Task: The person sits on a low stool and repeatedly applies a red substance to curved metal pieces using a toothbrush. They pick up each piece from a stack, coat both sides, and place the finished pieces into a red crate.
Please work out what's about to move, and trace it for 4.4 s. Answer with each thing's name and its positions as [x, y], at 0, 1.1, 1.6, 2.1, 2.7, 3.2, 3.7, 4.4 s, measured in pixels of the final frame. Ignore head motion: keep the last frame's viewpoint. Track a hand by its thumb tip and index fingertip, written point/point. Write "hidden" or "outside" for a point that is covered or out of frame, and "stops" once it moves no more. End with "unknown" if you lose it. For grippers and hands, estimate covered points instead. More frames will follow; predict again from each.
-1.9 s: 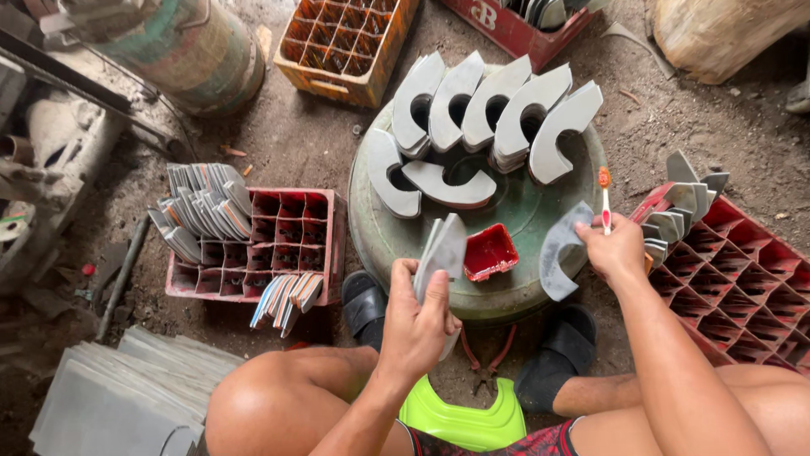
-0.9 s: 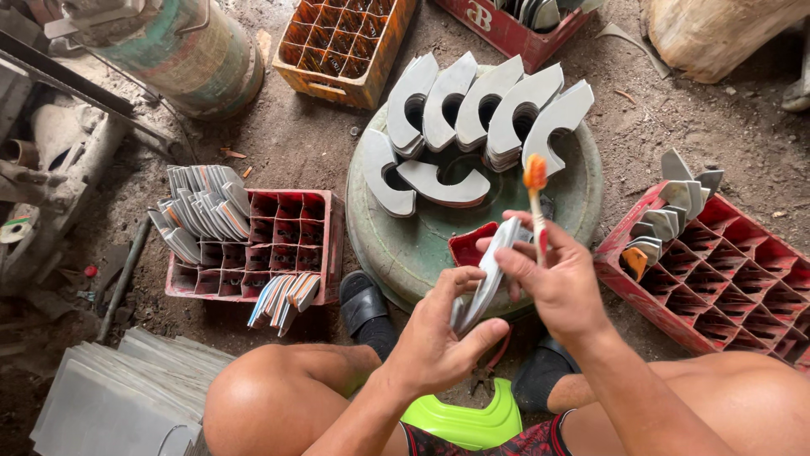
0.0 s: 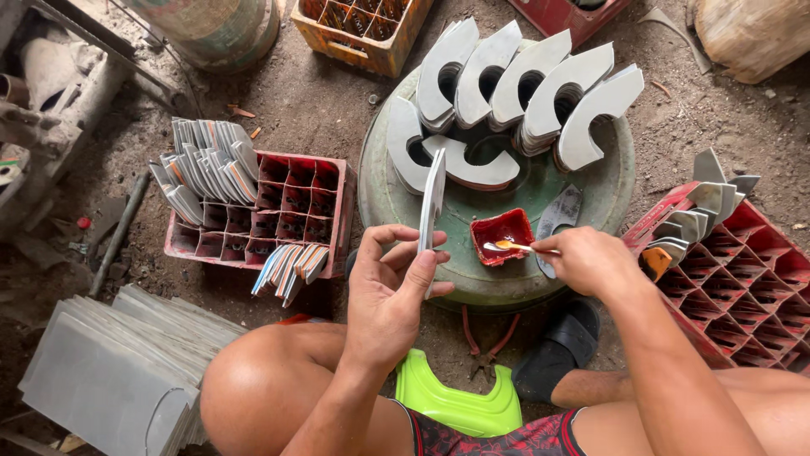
red and white toothbrush with orange-stained head: [532, 250] [520, 271] [610, 232] [541, 256] [597, 202] [607, 201] [617, 229] [579, 253]
bunch of curved gray metal pieces: [432, 209] [423, 192] [454, 221] [487, 234] [495, 238] [498, 239] [491, 243] [493, 248]
left hand: [429, 253]/[417, 233] [437, 259]/[417, 218] [451, 267]/[445, 221] [469, 292]/[476, 238] [475, 306]/[487, 247] [470, 309]/[484, 254] [462, 308]/[482, 256] [466, 303]/[482, 249]
right hand: [549, 258]/[536, 247] [534, 270]/[521, 264] [631, 251]/[606, 234] [561, 282]/[555, 253] [595, 233]/[603, 201] [613, 229]/[626, 196] [622, 259]/[626, 229] [594, 277]/[593, 245]

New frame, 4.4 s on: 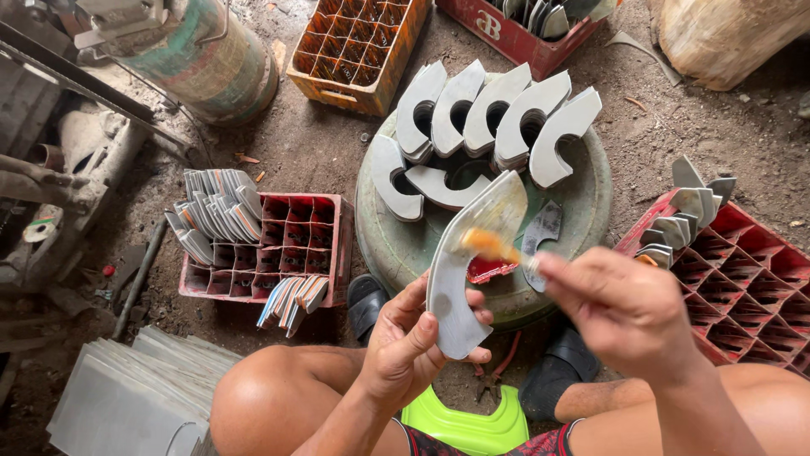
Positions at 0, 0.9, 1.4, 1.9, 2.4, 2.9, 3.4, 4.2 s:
red and white toothbrush with orange-stained head: [532, 261] [524, 247] [551, 232] [527, 257] [537, 234] [631, 197] [529, 264] [560, 236]
bunch of curved gray metal pieces: [454, 262] [453, 265] [452, 261] [448, 255] [447, 259] [472, 247] [491, 223] [505, 237]
left hand: [431, 315]/[447, 265] [425, 312]/[446, 261] [428, 320]/[444, 260] [424, 320]/[440, 265] [423, 328]/[441, 274] [423, 309]/[429, 286] [432, 279]/[444, 266] [438, 291]/[455, 275]
right hand: [549, 283]/[541, 253] [544, 278]/[535, 250] [556, 260]/[555, 231] [550, 278]/[545, 243] [555, 263]/[550, 233] [655, 230]/[648, 197] [565, 289]/[539, 256] [588, 253]/[580, 221]

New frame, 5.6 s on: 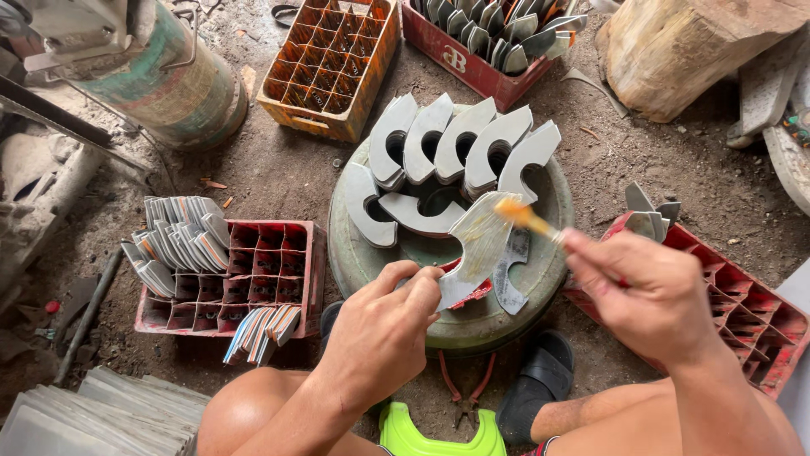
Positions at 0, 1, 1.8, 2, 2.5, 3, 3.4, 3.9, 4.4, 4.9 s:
red and white toothbrush with orange-stained head: [558, 237] [489, 296] [495, 302] [542, 241] [575, 200] [541, 277] [613, 232] [497, 321] [548, 261] [516, 270]
bunch of curved gray metal pieces: [478, 253] [462, 237] [463, 237] [462, 239] [486, 257] [486, 258] [485, 267] [467, 291] [485, 264] [472, 300]
left hand: [432, 313]/[433, 286] [439, 307]/[420, 266] [437, 305]/[420, 267] [435, 309]/[420, 267] [441, 324]/[440, 277] [439, 322]/[437, 277] [431, 324]/[438, 279] [430, 312]/[428, 231] [513, 331]/[502, 268] [478, 350]/[496, 304]
right hand: [574, 258]/[571, 230] [524, 317]/[503, 286] [531, 314]/[510, 283] [557, 271]/[547, 240] [594, 224]/[590, 196] [561, 298]/[547, 265] [572, 269]/[587, 241] [501, 333]/[508, 316] [490, 306]/[512, 307] [535, 290]/[524, 267]

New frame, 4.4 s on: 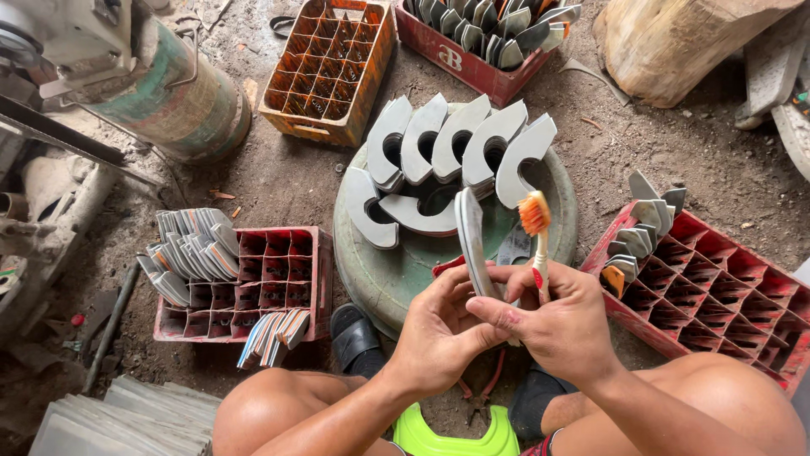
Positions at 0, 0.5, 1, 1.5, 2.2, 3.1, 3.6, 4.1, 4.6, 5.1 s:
red and white toothbrush with orange-stained head: [540, 257] [509, 268] [508, 276] [543, 243] [525, 248] [525, 250] [518, 239] [531, 257] [526, 265] [530, 252]
bunch of curved gray metal pieces: [478, 263] [464, 299] [462, 300] [466, 310] [458, 306] [452, 305] [456, 304] [460, 286] stops
left hand: [507, 328]/[495, 266] [470, 349]/[489, 302] [463, 354]/[486, 309] [468, 374]/[490, 322] [459, 364]/[482, 313] [459, 361]/[479, 311] [459, 365]/[480, 315] [408, 320]/[434, 279] [409, 318]/[429, 277] [408, 320]/[428, 282]
right hand: [484, 305]/[507, 304] [529, 287]/[517, 265] [528, 296]/[521, 272] [560, 262]/[561, 234] [542, 273]/[538, 246] [535, 270]/[533, 241] [535, 265]/[531, 234] [562, 280]/[542, 253] [544, 285]/[529, 258] [550, 270]/[538, 246]

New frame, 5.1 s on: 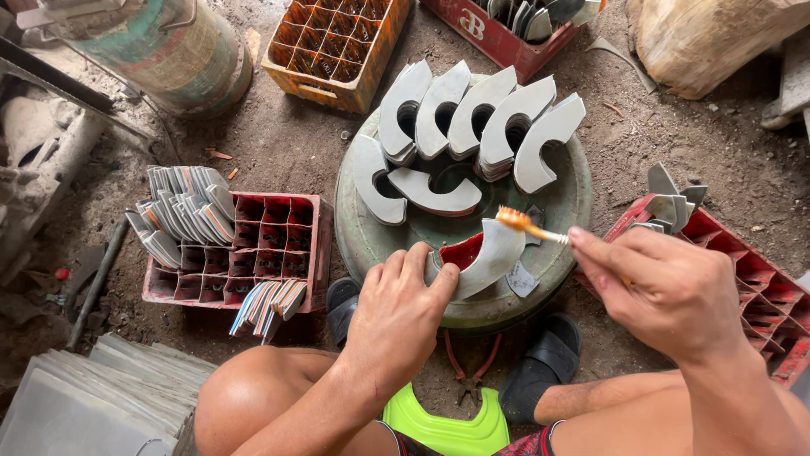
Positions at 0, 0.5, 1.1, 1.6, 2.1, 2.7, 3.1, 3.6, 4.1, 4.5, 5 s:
red and white toothbrush with orange-stained head: [562, 238] [560, 252] [560, 250] [522, 277] [530, 275] [571, 233] [536, 254] [599, 205] outside outside outside
bunch of curved gray metal pieces: [478, 271] [482, 275] [482, 279] [479, 262] [479, 256] [474, 262] [471, 261] [481, 263] [514, 212] [731, 219] [734, 225]
left hand: [424, 300]/[448, 262] [431, 299]/[453, 263] [428, 303]/[452, 269] [417, 297]/[448, 257] [414, 297]/[445, 252] [410, 298]/[443, 255] [411, 295]/[442, 255] [415, 293]/[447, 256] [494, 265]/[491, 216] [702, 231]/[706, 182] [721, 225]/[708, 207]
right hand: [581, 259]/[572, 233] [579, 270]/[570, 246] [572, 270]/[568, 245] [543, 297]/[533, 273] [552, 296]/[541, 267] [592, 255]/[589, 229] [559, 274]/[548, 248] [609, 220]/[611, 195] outside outside outside

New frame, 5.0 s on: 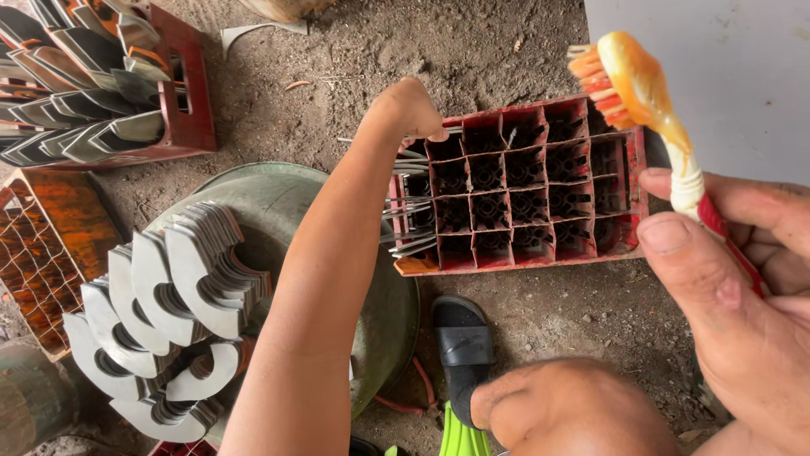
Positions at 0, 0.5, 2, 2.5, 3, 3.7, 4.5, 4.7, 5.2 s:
red and white toothbrush with orange-stained head: [687, 187] [635, 191] hidden [297, 346] [281, 419] [303, 407] [295, 428] [318, 442] outside
bunch of curved gray metal pieces: [445, 130] hidden [454, 110] stops
single mottled blue-gray curved metal piece: [318, 343] [318, 343] [318, 343] [313, 344] [383, 373] outside outside outside outside
left hand: [441, 136]/[415, 136] [434, 125]/[408, 92] [201, 303]/[181, 306] [362, 348]/[326, 356] [379, 393]/[371, 390] outside outside outside outside
right hand: [659, 222]/[663, 186] [615, 222]/[628, 182] [424, 250]/[426, 222] [310, 376]/[311, 339] [296, 426]/[282, 404] [309, 408]/[304, 398] [309, 432]/[305, 421] [320, 441]/[321, 430] outside

